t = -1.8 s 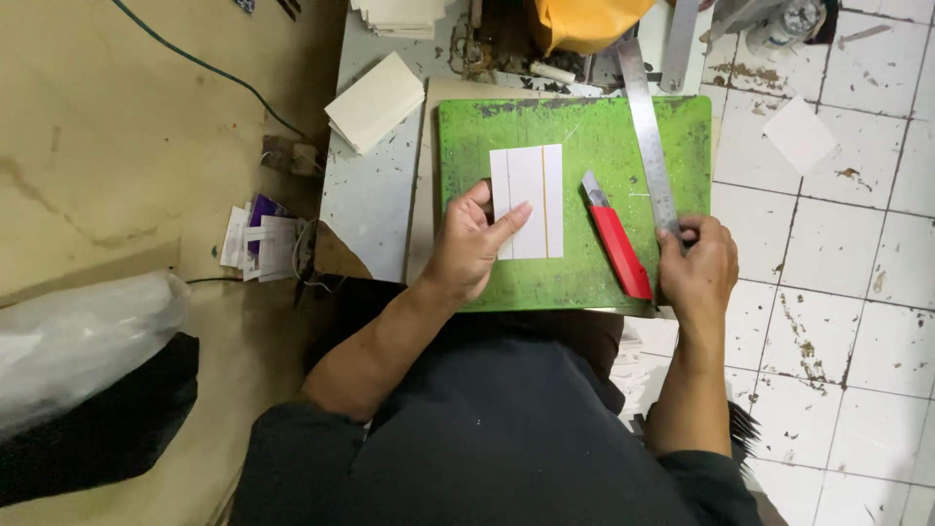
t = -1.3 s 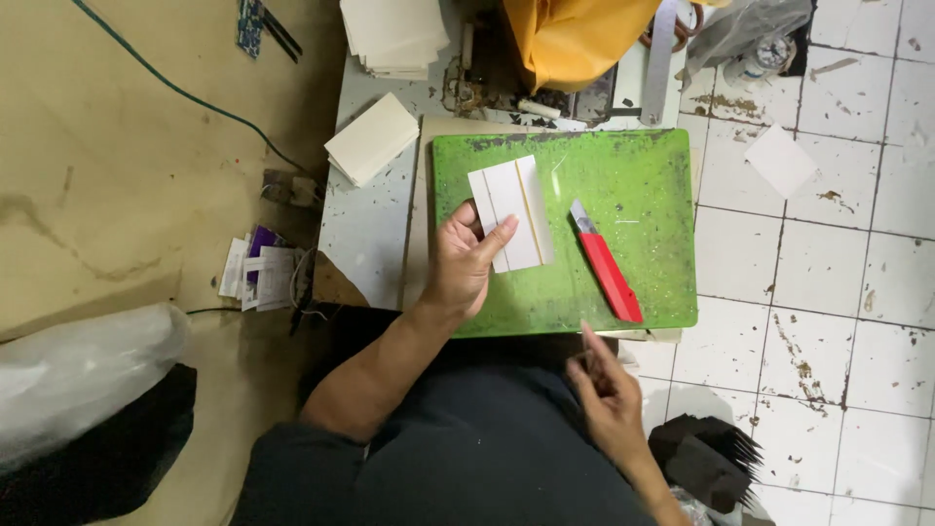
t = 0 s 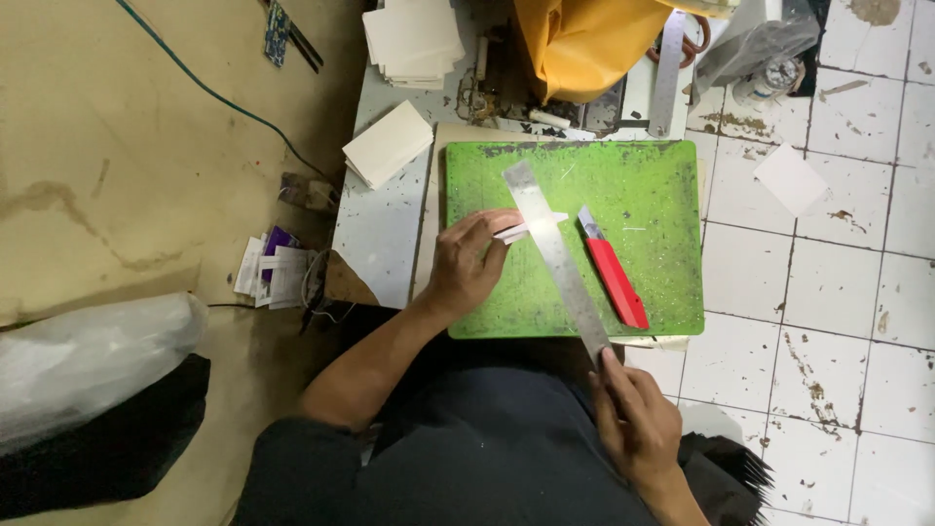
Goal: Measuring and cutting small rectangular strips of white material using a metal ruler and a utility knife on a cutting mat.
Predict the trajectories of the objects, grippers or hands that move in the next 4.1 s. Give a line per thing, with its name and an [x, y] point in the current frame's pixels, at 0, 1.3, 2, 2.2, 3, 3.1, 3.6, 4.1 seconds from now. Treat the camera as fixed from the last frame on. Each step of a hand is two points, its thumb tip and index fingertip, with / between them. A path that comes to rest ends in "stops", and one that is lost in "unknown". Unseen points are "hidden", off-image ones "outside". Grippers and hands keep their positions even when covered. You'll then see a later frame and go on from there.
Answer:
metal ruler: [564, 275] [567, 275] [582, 272] [559, 283] [553, 286] [554, 288] [578, 264] [575, 290]
stack of white cards: [529, 226] [518, 243] [514, 239] [510, 240] [508, 239] [509, 239] [508, 235] [529, 259]
left hand: [504, 232]/[519, 218] [519, 225]/[510, 213] [516, 222]/[508, 209] [515, 222]/[505, 208] [517, 221]/[506, 209] [517, 223]/[503, 212] [512, 219]/[507, 202] [542, 251]/[532, 224]
right hand: [596, 380]/[606, 353] [583, 373]/[590, 338] [581, 368]/[592, 333] [570, 373]/[578, 339] [564, 376]/[574, 342] [562, 377]/[570, 343] [575, 354]/[591, 320] [609, 338]/[627, 310]

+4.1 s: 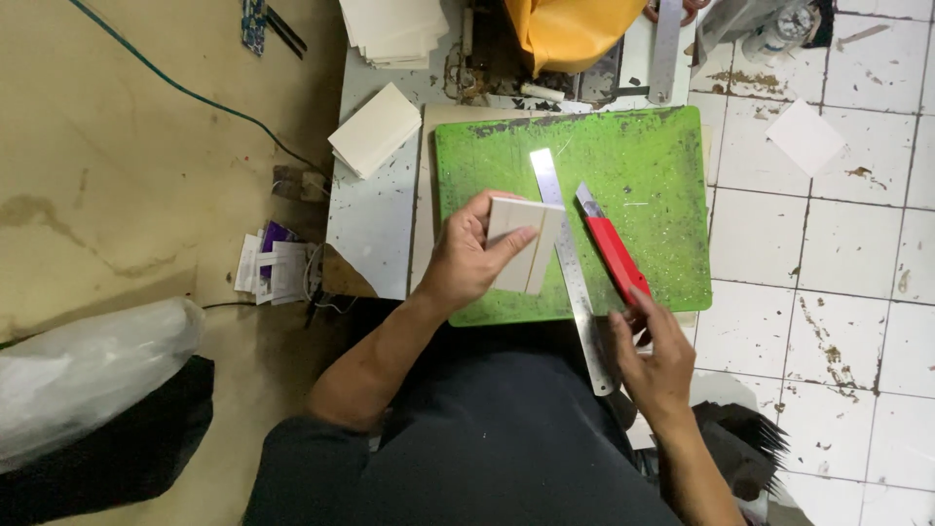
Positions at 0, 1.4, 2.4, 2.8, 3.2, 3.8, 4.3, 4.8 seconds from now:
metal ruler: [573, 273] [573, 273] [564, 252] [527, 244] [523, 241] stops
stack of white cards: [523, 244] [534, 243] [512, 223] stops
left hand: [536, 234]/[525, 207] [484, 242]/[484, 223] [511, 251]/[504, 211] [516, 260]/[502, 209] [516, 259]/[505, 200] stops
right hand: [613, 318]/[630, 288] [565, 285]/[585, 250] [575, 338]/[589, 303] [544, 333]/[557, 294] [536, 329]/[547, 290] stops

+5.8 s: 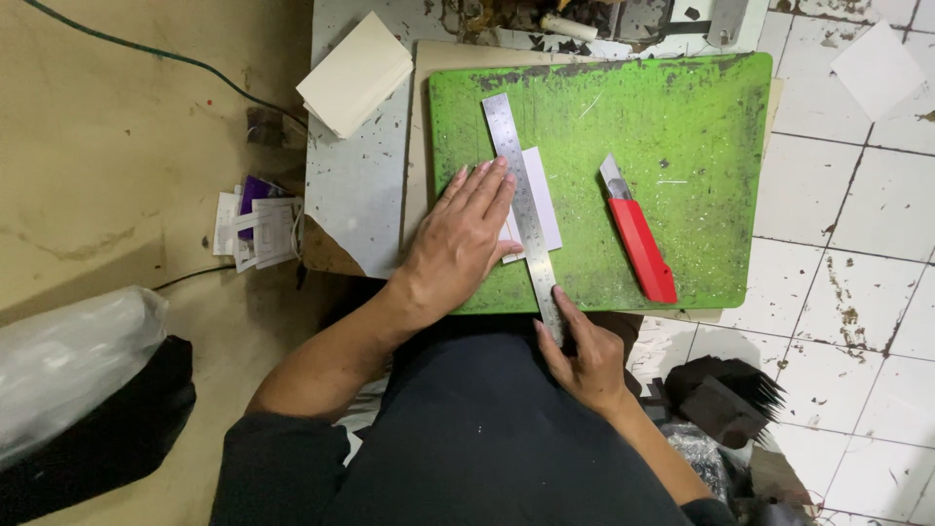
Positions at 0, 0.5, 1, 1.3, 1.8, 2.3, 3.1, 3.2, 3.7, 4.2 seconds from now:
red utility knife: [638, 237] [638, 237] [638, 237] [625, 226] [562, 221] [543, 197] [564, 302] [569, 303] [541, 196] [540, 222]
metal ruler: [530, 231] [529, 232] [528, 235] [528, 238] [530, 240] [528, 238] stops
stack of white cards: [522, 207] [520, 208] [535, 201] [534, 201] [533, 196] [531, 201] [532, 202] [533, 202] [529, 206] [525, 184]
left hand: [520, 250]/[512, 180] [517, 250]/[511, 181] [530, 252]/[509, 183] [529, 252]/[506, 192] [523, 248]/[509, 191] [497, 224]/[506, 192] [485, 242]/[477, 250] [495, 241]/[496, 223] [496, 228]/[501, 212] [488, 220]/[501, 200]
right hand: [538, 324]/[551, 288] [536, 321]/[551, 285] [579, 314]/[604, 280] [614, 244]/[643, 207] [578, 275]/[576, 206] [571, 261]/[550, 188] [604, 391]/[572, 309] [611, 393]/[580, 310] [573, 264]/[553, 188] [568, 292]/[546, 227]

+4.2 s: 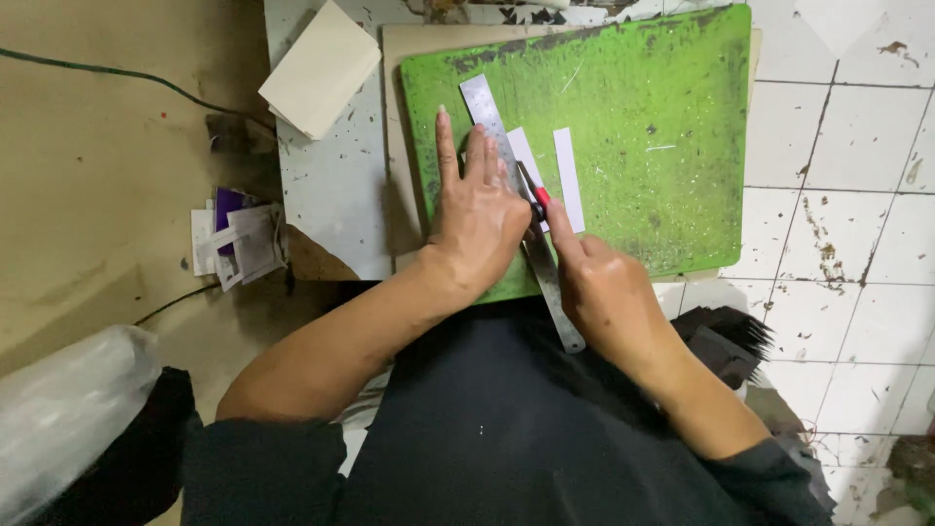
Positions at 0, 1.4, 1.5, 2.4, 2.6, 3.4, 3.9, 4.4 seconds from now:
red utility knife: [542, 202] [558, 244] [569, 273] [537, 186] [565, 269] [530, 171] [577, 289] [529, 166]
stack of white cards: [523, 164] [527, 181] [527, 183] [522, 162] [526, 184] [530, 195] [524, 186] [532, 198]
left hand: [489, 206]/[500, 183] [520, 228]/[501, 183] [524, 235]/[502, 184] [495, 202]/[504, 180] [524, 236]/[501, 175] [508, 205]/[501, 175] [528, 240]/[499, 174] [504, 196]/[500, 169]
right hand: [578, 270]/[551, 206] [590, 320]/[567, 249] [596, 348]/[579, 280] [572, 253]/[544, 189] [600, 340]/[574, 274] [569, 236]/[537, 176] [615, 361]/[590, 296] [566, 225]/[539, 161]

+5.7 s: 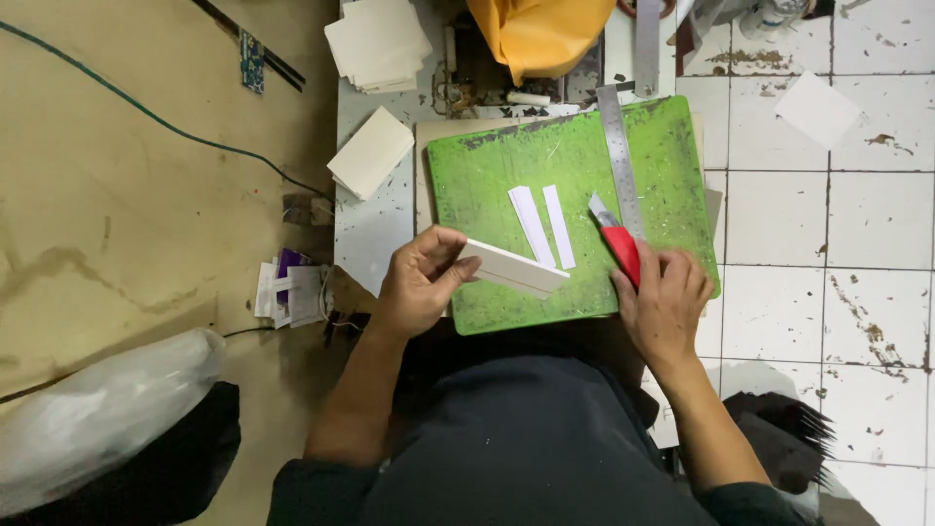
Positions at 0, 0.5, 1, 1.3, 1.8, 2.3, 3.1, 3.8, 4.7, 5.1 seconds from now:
stack of white cards: [513, 270] [533, 279] [524, 280] [520, 281] [465, 287] [467, 283] [519, 341] [489, 364] [399, 269] [367, 138]
white card strips: [539, 226] [539, 226] [539, 226] [539, 226] [537, 217] [556, 200] [743, 391] hidden hidden hidden
left hand: [479, 263]/[470, 249] [497, 278]/[488, 245] [494, 278]/[487, 233] [493, 280]/[485, 237] [460, 288]/[455, 284] [467, 280]/[463, 279] [521, 339]/[518, 331] [492, 362]/[488, 353] [399, 268]/[395, 259] [347, 131]/[352, 116]
right hand: [613, 270]/[639, 246] [576, 293]/[588, 258] [562, 289]/[568, 261] [556, 293]/[561, 261] [533, 253]/[546, 219] [563, 243]/[566, 200] [718, 401]/[748, 390] [580, 387]/[589, 374] [510, 264]/[521, 242] [592, 252]/[624, 217]

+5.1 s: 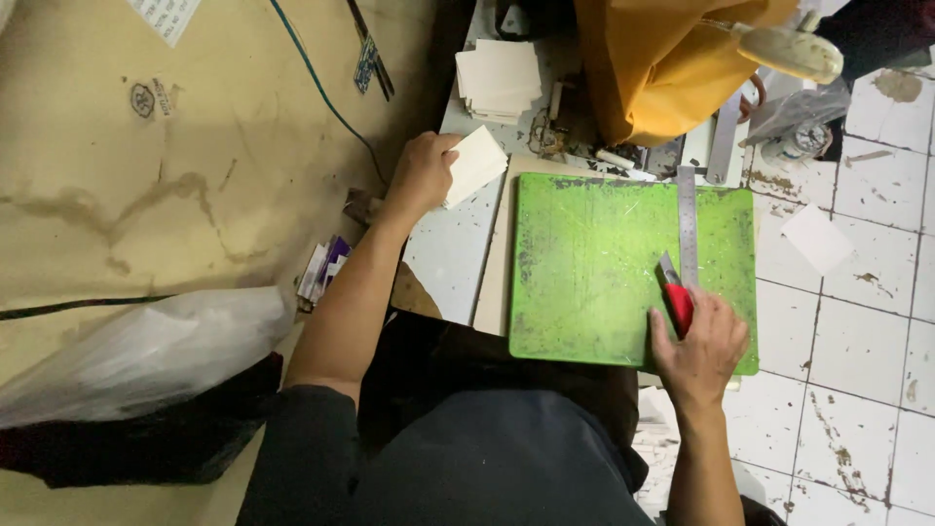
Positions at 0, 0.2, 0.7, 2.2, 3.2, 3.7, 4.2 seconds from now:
stack of white cards: hidden hidden hidden [576, 145] [600, 282] [598, 290] [616, 290]
left hand: [454, 153]/[460, 141] [465, 159]/[461, 142] [479, 174]/[462, 135] [544, 147]/[551, 144] [563, 289]/[562, 258] [563, 296]/[562, 262] [605, 291]/[598, 293]
right hand: [654, 314]/[693, 289] [672, 312]/[698, 299] [685, 296]/[716, 278] [690, 297]/[693, 294] [634, 306]/[648, 268] [633, 307]/[637, 277] [634, 307]/[637, 277]

